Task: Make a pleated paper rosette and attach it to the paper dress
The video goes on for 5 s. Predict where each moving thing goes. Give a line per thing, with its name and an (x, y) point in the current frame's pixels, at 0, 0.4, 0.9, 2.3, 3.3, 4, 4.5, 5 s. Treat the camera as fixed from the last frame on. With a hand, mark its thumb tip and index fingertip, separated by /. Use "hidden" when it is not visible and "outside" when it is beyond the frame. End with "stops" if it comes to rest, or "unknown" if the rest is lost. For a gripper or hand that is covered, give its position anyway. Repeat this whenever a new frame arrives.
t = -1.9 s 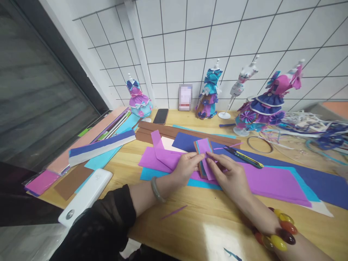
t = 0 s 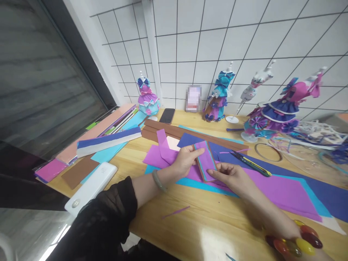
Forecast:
stack of purple, blue and brown paper strips: (206, 161) (205, 161) (204, 159) (204, 160) (219, 154) (225, 159) (220, 174) (216, 181)
left hand: (207, 150)/(207, 150) (204, 149)/(206, 151) (203, 148)/(202, 150) (204, 149)/(203, 151) (209, 155)/(207, 155) (218, 166)/(219, 162) (222, 180)/(220, 177) (222, 187)/(217, 186)
right hand: (209, 171)/(213, 176) (209, 172)/(212, 177) (209, 173)/(208, 158) (210, 178)/(204, 174) (235, 154)/(236, 142) (240, 152)/(242, 140) (227, 161)/(226, 147) (220, 165)/(218, 151)

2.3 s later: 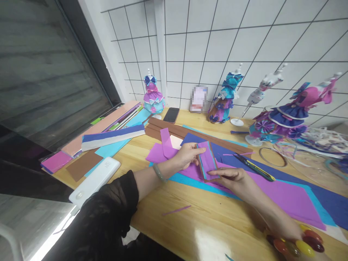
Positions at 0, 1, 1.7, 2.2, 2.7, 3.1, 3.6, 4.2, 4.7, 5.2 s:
stack of purple, blue and brown paper strips: (207, 160) (223, 155) (229, 161) (223, 175) (219, 182) (219, 172) stops
left hand: (208, 150)/(206, 151) (213, 156)/(210, 156) (222, 167)/(222, 164) (226, 181)/(223, 179) (225, 188)/(220, 187) (224, 178)/(220, 179) (224, 177)/(219, 179) (226, 179)/(219, 180) (226, 180)/(220, 181) (227, 180)/(221, 182)
right hand: (213, 178)/(207, 175) (240, 157)/(241, 145) (244, 155)/(247, 143) (231, 163)/(230, 149) (224, 166)/(223, 152) (228, 161)/(230, 155) (225, 161)/(223, 159) (227, 160)/(225, 162) (226, 160)/(225, 161) (225, 160)/(231, 148)

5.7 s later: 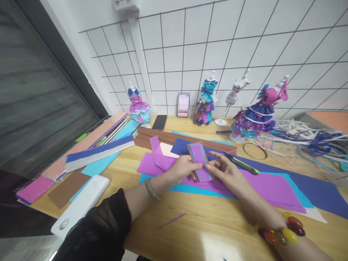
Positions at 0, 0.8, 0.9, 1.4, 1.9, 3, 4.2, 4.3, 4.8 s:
stack of purple, blue and brown paper strips: (200, 162) (195, 157) (195, 157) (197, 160) (197, 159) stops
left hand: (205, 166)/(204, 167) (200, 161)/(200, 159) (200, 162)/(200, 160) (202, 165)/(200, 163) (202, 168)/(200, 165) (202, 176)/(204, 168) (203, 177)/(206, 166) stops
right hand: (207, 165)/(208, 153) (205, 180)/(198, 159) (204, 180)/(197, 168) (203, 179)/(199, 177) (203, 179)/(200, 175) (205, 175)/(201, 175) (204, 173)/(205, 174) stops

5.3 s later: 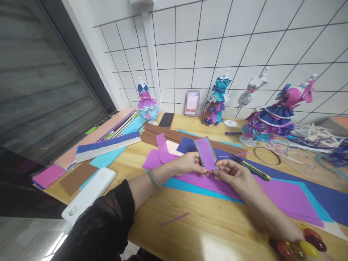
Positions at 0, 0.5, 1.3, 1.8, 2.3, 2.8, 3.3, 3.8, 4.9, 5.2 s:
left hand: (211, 174)/(211, 167) (216, 172)/(213, 164) (212, 161)/(212, 163) (216, 169)/(212, 162) (216, 168)/(210, 162) (215, 167)/(207, 152) (214, 166)/(213, 160) (212, 164)/(214, 162) (212, 163)/(215, 164) (214, 166)/(215, 164)

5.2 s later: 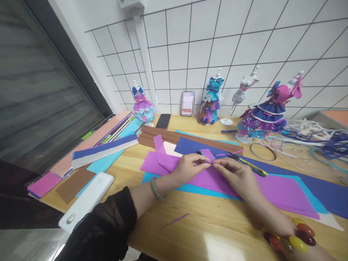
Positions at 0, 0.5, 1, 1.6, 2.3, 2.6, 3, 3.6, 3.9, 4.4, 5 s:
left hand: (210, 165)/(212, 163) (210, 165)/(211, 165) (211, 165)/(211, 163) (210, 165)/(212, 164) (211, 165)/(206, 161) (211, 166)/(206, 159) (210, 166)/(206, 158) (210, 165)/(210, 160) (209, 164)/(211, 159) (209, 164)/(212, 164) (209, 165)/(211, 165)

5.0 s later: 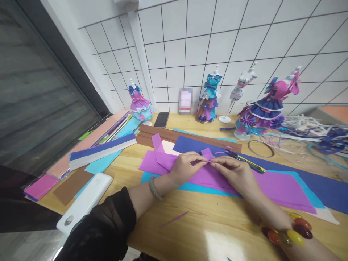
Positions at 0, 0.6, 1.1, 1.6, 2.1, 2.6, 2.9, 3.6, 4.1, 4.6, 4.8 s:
stack of purple, blue and brown paper strips: (208, 155) (204, 156) (199, 161) (204, 155) (208, 154) (208, 154) (207, 153) (209, 150) stops
left hand: (208, 163)/(210, 163) (204, 156)/(204, 146) unknown
right hand: (212, 165)/(210, 163) (210, 170)/(207, 167) (206, 175)/(202, 174) (211, 168)/(208, 167) (212, 165)/(209, 164) (212, 165)/(210, 163) (212, 166)/(210, 164) (213, 165)/(212, 163) (212, 165)/(213, 164) (212, 165)/(214, 162) (212, 166)/(212, 161)

